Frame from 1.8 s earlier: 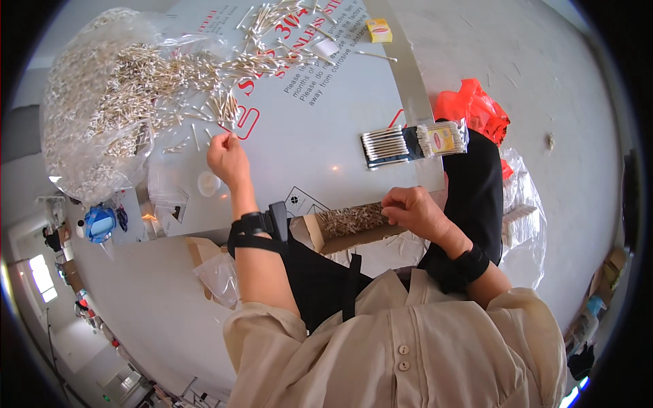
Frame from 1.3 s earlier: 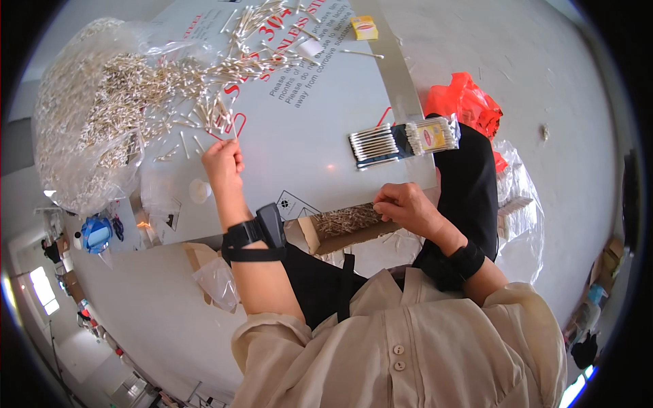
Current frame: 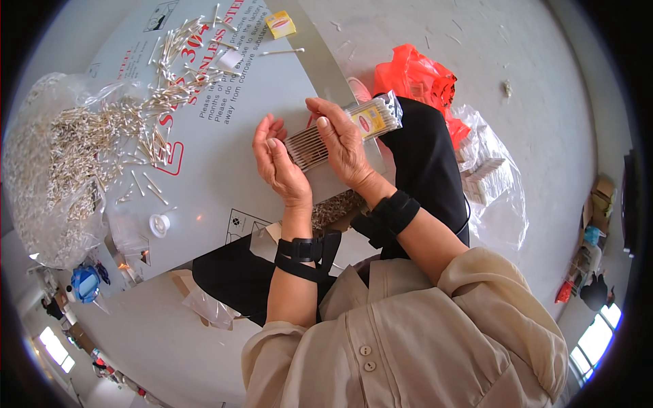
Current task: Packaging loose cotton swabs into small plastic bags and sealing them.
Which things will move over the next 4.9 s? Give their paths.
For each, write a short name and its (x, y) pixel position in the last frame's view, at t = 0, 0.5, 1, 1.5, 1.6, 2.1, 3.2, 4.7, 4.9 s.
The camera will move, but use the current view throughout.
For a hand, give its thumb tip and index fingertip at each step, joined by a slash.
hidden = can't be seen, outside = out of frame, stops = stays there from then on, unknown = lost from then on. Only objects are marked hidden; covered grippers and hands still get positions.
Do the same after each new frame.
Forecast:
small clear swab bag with yellow label: (373, 118) (373, 118) (358, 121) (379, 110) (382, 110) (356, 122) (353, 123) (361, 118) (363, 118)
aligned bunch of cotton swabs: (308, 148) (311, 148) (320, 141) (319, 145) (322, 143) (331, 135) hidden hidden hidden
left hand: (269, 138)/(268, 116) (284, 140)/(271, 118) (331, 157)/(302, 126) unknown
right hand: (319, 118)/(310, 102) (326, 115)/(318, 100) (357, 129)/(352, 92) (338, 156)/(316, 131) (338, 151)/(317, 130) (361, 126)/(352, 98) (369, 101)/(364, 91) (357, 112)/(360, 94) (364, 108)/(365, 91)

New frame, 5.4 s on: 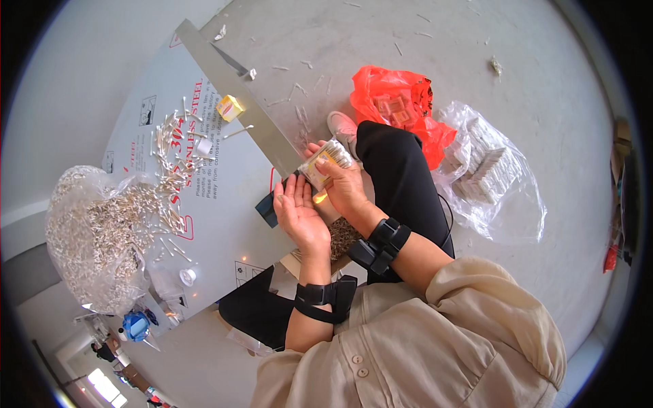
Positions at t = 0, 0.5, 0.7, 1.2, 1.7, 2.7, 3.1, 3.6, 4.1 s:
small clear swab bag with yellow label: (326, 165) (327, 163) (327, 163) (328, 161) (335, 154) (346, 145) (346, 179) (300, 231) (295, 218)
left hand: (277, 196)/(279, 178) (272, 186)/(279, 175) (278, 189)/(285, 180) (295, 178)/(290, 171) (305, 173)/(302, 159) (305, 168)/(304, 154) (320, 197)/(326, 182) (285, 239)/(284, 239) (288, 216)/(285, 215)
right hand: (318, 159)/(319, 142) (319, 158)/(320, 141) (318, 159)/(319, 141) (318, 155)/(320, 136) (319, 151)/(321, 137) (335, 139)/(335, 130) (337, 163)/(329, 164) (307, 211)/(311, 230) (294, 213)/(293, 207)

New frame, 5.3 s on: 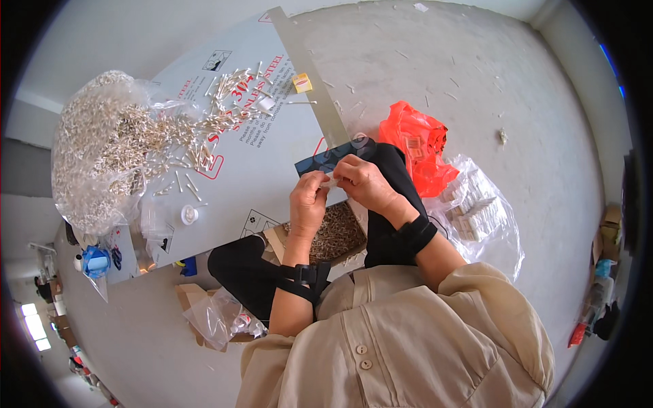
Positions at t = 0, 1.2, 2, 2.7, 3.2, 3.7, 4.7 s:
small clear swab bag with yellow label: (330, 181) (326, 182) (322, 173) (315, 176) stops
left hand: (325, 189)/(325, 177) (318, 186)/(318, 186) (312, 177)/(311, 174) (306, 178)/(305, 180) (305, 174)/(301, 173) (305, 177)/(306, 174) (311, 171)/(303, 172)
right hand: (340, 183)/(338, 178) (331, 184)/(334, 178) (325, 171)/(326, 168) (325, 171)/(326, 166) (319, 172)/(320, 167) stops

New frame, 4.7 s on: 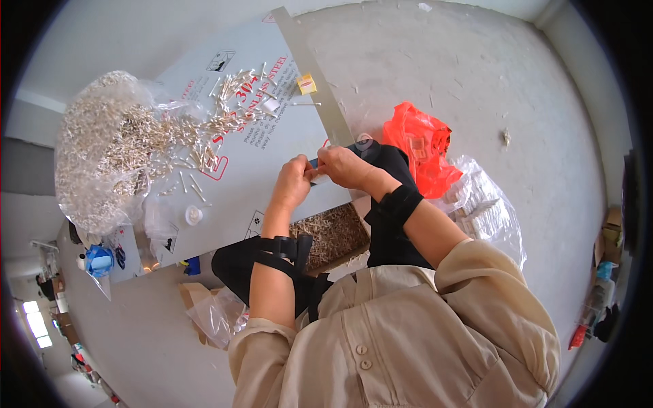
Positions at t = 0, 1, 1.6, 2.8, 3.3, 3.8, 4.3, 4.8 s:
small clear swab bag with yellow label: (316, 175) (323, 177) (320, 189) (331, 227) (328, 224) (329, 230) (306, 241) (333, 262)
left hand: (315, 172)/(307, 173) (329, 204)/(321, 172) (310, 194)/(310, 184) (308, 222)/(307, 220) (312, 227)/(312, 224) (302, 237)/(302, 238) (310, 248)/(305, 228) (357, 280)/(336, 251)
right hand: (320, 171)/(323, 166) (332, 199)/(331, 192) (331, 186)/(335, 182) (352, 210)/(356, 205) (342, 216)/(344, 213) (348, 221)/(349, 219) (350, 262)/(345, 237) (337, 263)/(328, 244)

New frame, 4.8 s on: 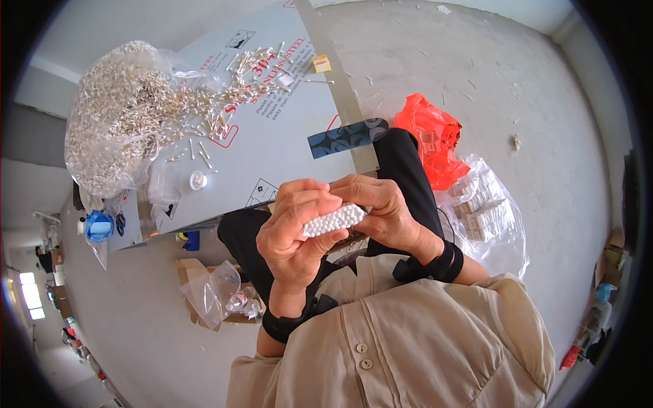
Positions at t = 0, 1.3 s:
small clear swab bag with yellow label: (333, 217) (331, 199)
left hand: (356, 236)/(336, 202) (343, 210)/(327, 184)
right hand: (336, 223)/(329, 200) (340, 211)/(333, 188)

